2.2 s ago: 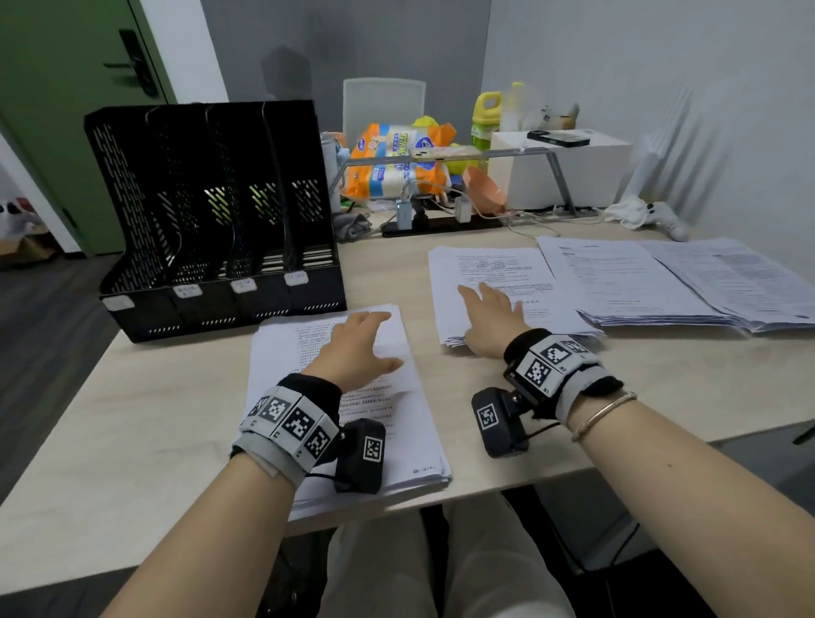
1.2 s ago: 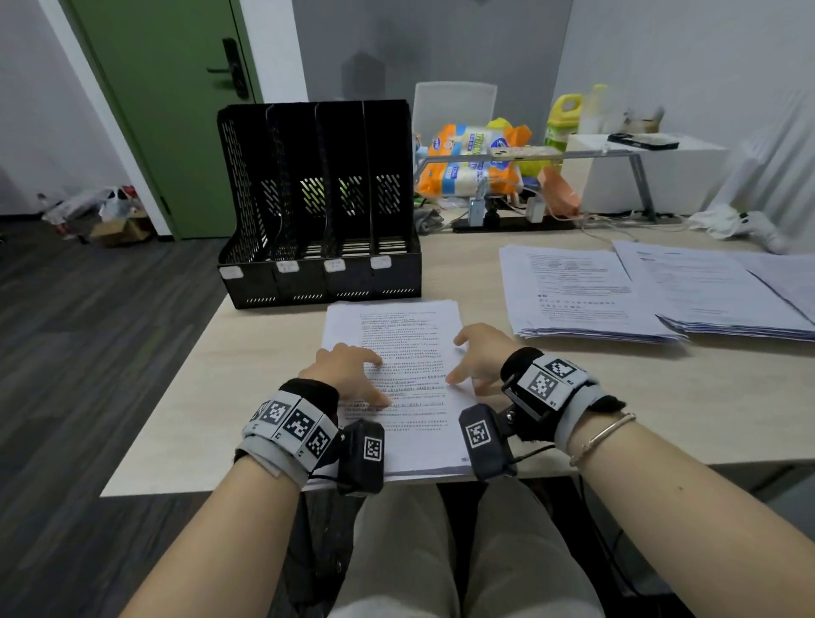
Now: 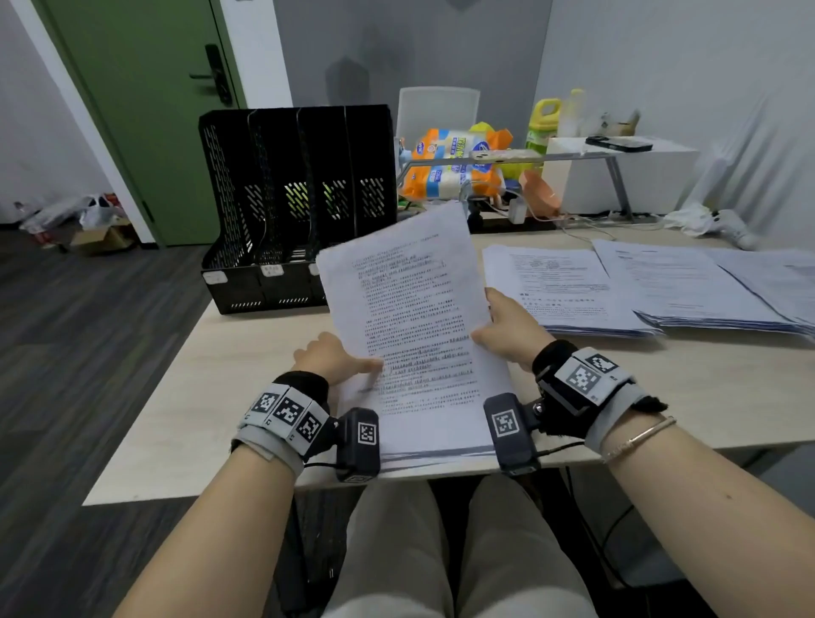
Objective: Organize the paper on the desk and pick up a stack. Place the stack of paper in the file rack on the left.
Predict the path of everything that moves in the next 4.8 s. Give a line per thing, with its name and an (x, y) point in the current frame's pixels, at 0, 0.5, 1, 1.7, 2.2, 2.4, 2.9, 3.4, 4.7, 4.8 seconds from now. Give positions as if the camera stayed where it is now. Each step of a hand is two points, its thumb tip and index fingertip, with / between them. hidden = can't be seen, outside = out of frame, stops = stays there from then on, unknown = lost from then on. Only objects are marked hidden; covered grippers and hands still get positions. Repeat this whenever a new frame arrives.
paper stack with dense text: (414, 331) (424, 266) (416, 255) (428, 245) (433, 255) (438, 246) (401, 263) (413, 302) (411, 250) (419, 221)
left hand: (384, 361)/(334, 349) (366, 266)/(361, 259) (373, 260)/(361, 242) (369, 237)/(362, 232) (378, 255)/(374, 250) (375, 257)/(377, 250) (380, 196)/(372, 207) (389, 233)/(369, 233) (386, 199)/(381, 207) (368, 187)/(361, 198)
right hand: (469, 327)/(465, 295) (468, 274)/(459, 249) (459, 252)/(449, 236) (482, 225)/(479, 210) (479, 250)/(480, 232) (488, 266)/(475, 257) (490, 287)/(484, 274) (479, 305)/(473, 299) (500, 281)/(540, 243) (496, 268)/(546, 240)

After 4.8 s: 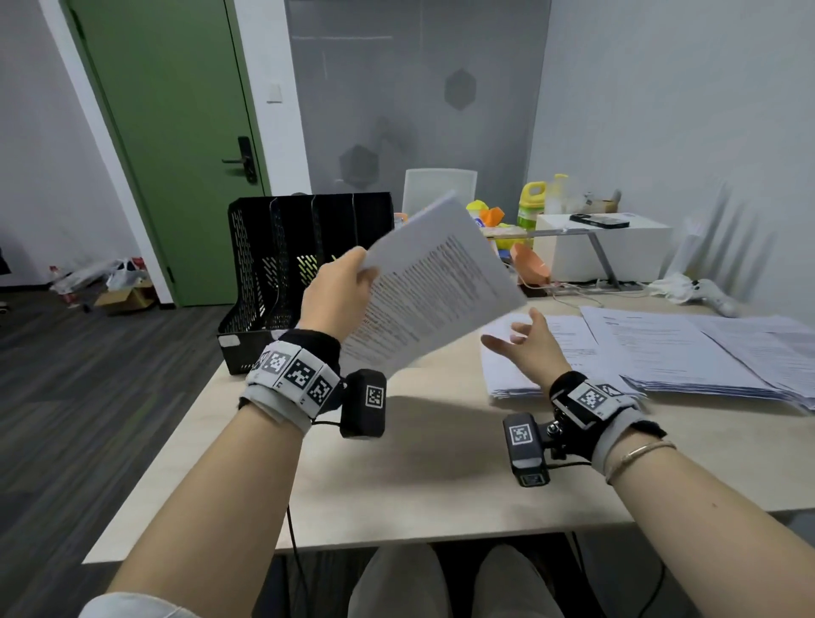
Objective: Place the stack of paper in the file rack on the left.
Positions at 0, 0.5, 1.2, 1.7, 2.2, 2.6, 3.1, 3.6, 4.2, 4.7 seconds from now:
paper stack with dense text: (410, 296) (412, 308) (411, 309) (410, 303) (413, 314) (416, 316) (416, 314) (424, 319) (410, 305) (300, 252)
left hand: (367, 268)/(360, 276) (355, 291)/(359, 286) (366, 303)/(357, 294) (369, 307)/(358, 302) (367, 322)/(360, 318) (371, 318)/(360, 319) (371, 318)/(362, 321) (389, 334)/(392, 329) (374, 317)/(385, 324) (280, 266)/(289, 288)
right hand: (482, 335)/(528, 310) (455, 329)/(452, 314) (446, 329)/(440, 327) (446, 339)/(442, 331) (448, 338)/(442, 334) (453, 336)/(447, 333) (452, 335)/(449, 335) (459, 334)/(459, 335) (442, 302)/(458, 291) (327, 311)/(338, 289)

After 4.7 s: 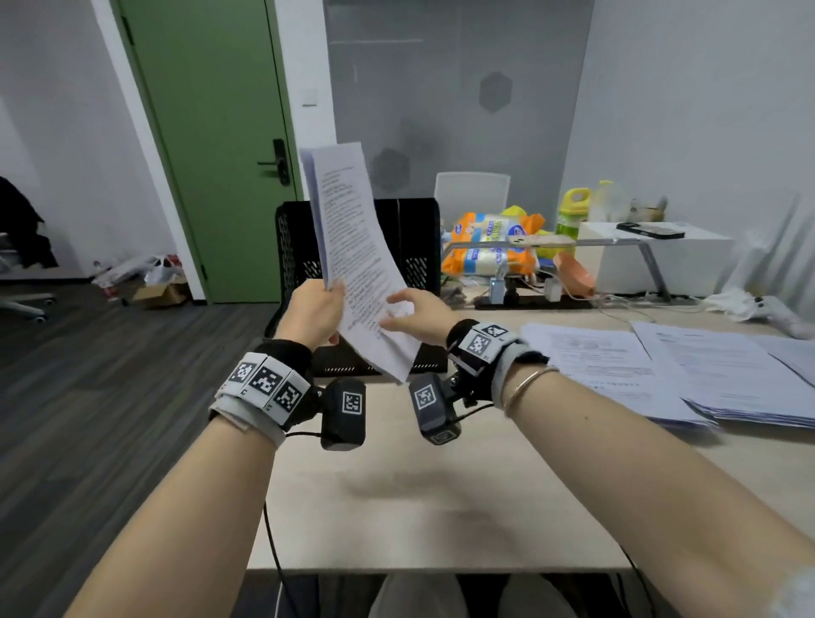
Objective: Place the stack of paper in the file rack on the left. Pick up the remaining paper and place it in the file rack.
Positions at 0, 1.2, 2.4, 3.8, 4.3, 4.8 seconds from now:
paper stack with dense text: (357, 261) (270, 227) (305, 271) (299, 291) stops
paper stack with printed tables: (605, 367) (605, 367) (605, 367) (605, 367) (597, 374) (552, 374)
left hand: (337, 275)/(343, 297) (269, 258)/(267, 269) (307, 303)/(294, 299) (559, 326)/(549, 315) (566, 377)/(554, 352) (522, 401)/(511, 372)
right hand: (380, 321)/(388, 298) (297, 334)/(296, 314) (335, 337)/(333, 318) (625, 372)/(626, 354) (627, 420)/(632, 394) (579, 419)/(581, 392)

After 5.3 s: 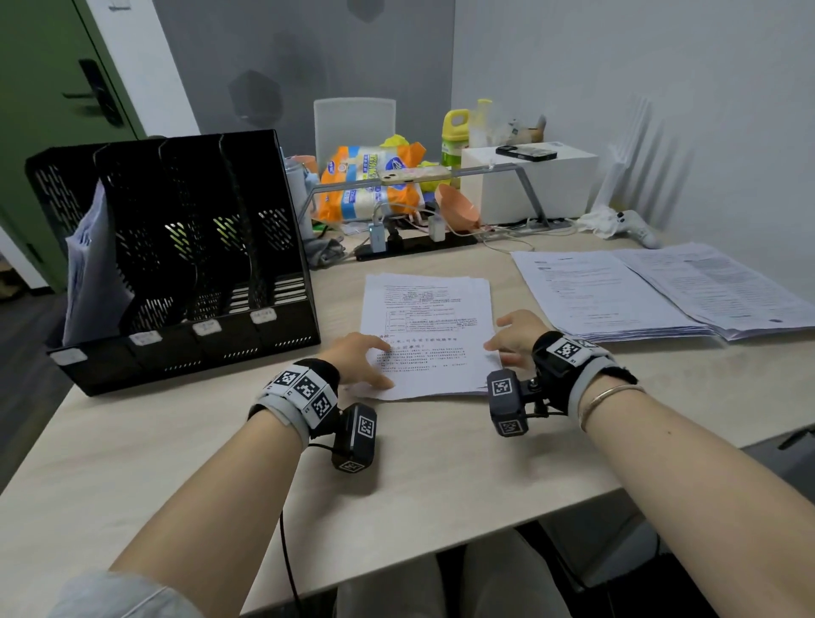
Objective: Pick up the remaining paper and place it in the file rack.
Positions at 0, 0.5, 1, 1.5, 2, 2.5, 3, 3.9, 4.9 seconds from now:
paper stack with printed tables: (428, 331) (429, 341) (433, 280) (422, 261) (415, 264) (414, 267) (407, 266) (413, 273) (415, 253)
left hand: (391, 386)/(389, 348) (384, 400)/(390, 371) (368, 321)/(359, 339) (352, 283)/(347, 280) (353, 278)/(341, 264) (348, 251)/(339, 242) (347, 266)/(338, 263) (338, 251)/(333, 257) (348, 251)/(339, 252)
right hand: (487, 353)/(496, 337) (476, 351)/(483, 348) (494, 305)/(486, 288) (481, 301)/(474, 272) (459, 282)/(449, 273) (461, 237)/(446, 232) (455, 280)/(444, 268) (486, 256)/(482, 242) (478, 266)/(483, 251)

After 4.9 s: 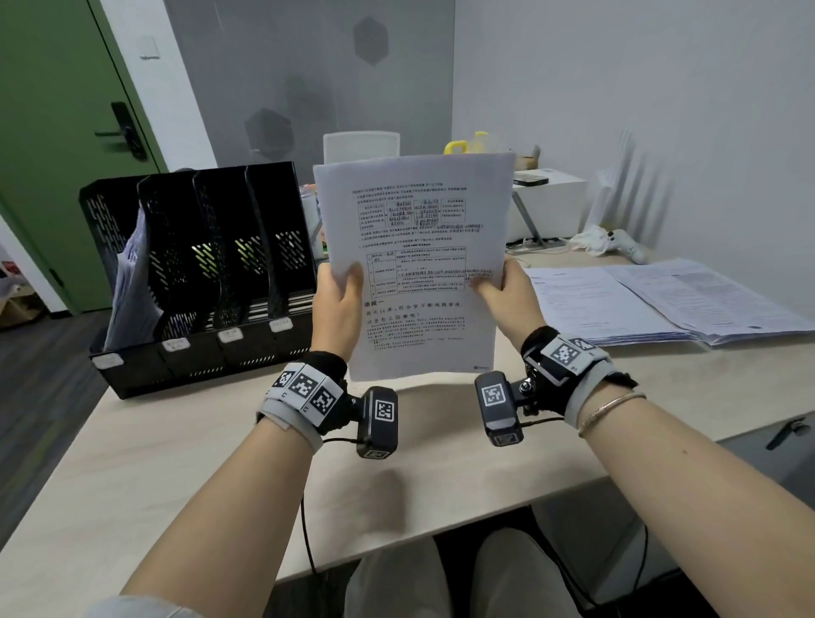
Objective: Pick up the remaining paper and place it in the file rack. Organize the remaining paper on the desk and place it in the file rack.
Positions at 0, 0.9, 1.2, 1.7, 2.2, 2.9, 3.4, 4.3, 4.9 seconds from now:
paper stack with printed tables: (418, 265) (383, 305) (398, 335) (404, 301) (424, 250) (411, 279) (416, 283) (395, 281) (210, 253)
left hand: (359, 262)/(351, 264) (373, 243)/(367, 252) (390, 266)/(382, 260) (362, 249)/(356, 265) (350, 272)/(351, 281) (371, 288)/(352, 272) (376, 293)/(358, 288) (362, 307)/(367, 337) (182, 277)/(204, 292)
right hand: (473, 275)/(478, 263) (473, 306)/(474, 286) (464, 325)/(463, 312) (489, 315)/(528, 304) (465, 287)/(462, 279) (444, 296)/(438, 283) (452, 299)/(446, 294) (426, 265)/(425, 264) (288, 299)/(292, 270)

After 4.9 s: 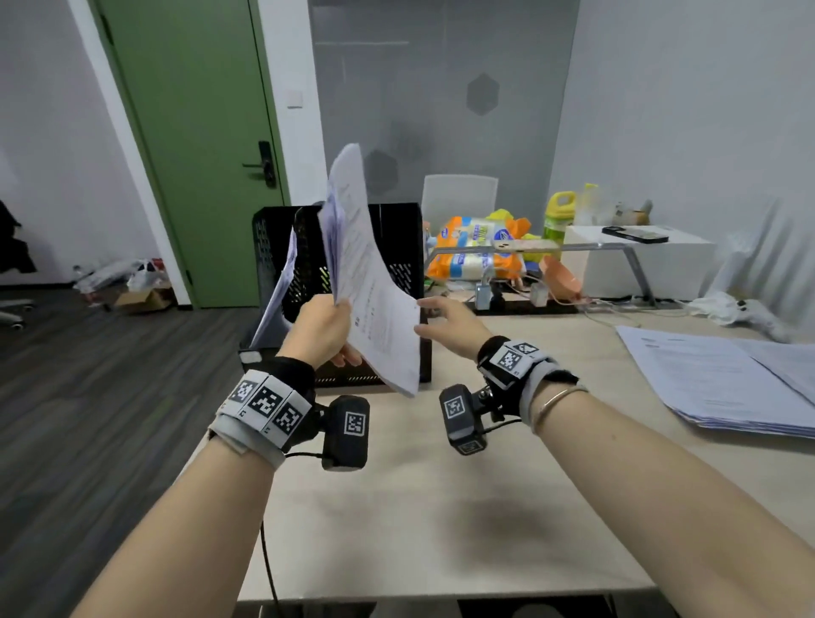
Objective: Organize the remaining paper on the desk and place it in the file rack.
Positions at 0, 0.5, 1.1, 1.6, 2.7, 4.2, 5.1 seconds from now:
paper stack with printed tables: (367, 280) (289, 229) (332, 254) (340, 269) (329, 299) stops
paper stack with sparse text: (716, 376) (716, 376) (716, 376) (716, 376) (716, 376) (673, 378) (528, 368)
paper stack with gray text: (790, 366) (790, 366) (790, 366) (790, 366) (790, 366) outside (747, 370)
left hand: (340, 298)/(350, 312) (280, 268)/(288, 285) (311, 303)/(307, 303) (328, 316)/(315, 317) (563, 324)/(548, 302) (712, 407)/(740, 409) (539, 408)/(566, 412)
right hand: (413, 327)/(417, 301) (330, 346)/(334, 328) (337, 352)/(337, 326) (354, 358)/(346, 334) (605, 354)/(587, 334) outside (700, 436)/(694, 411)

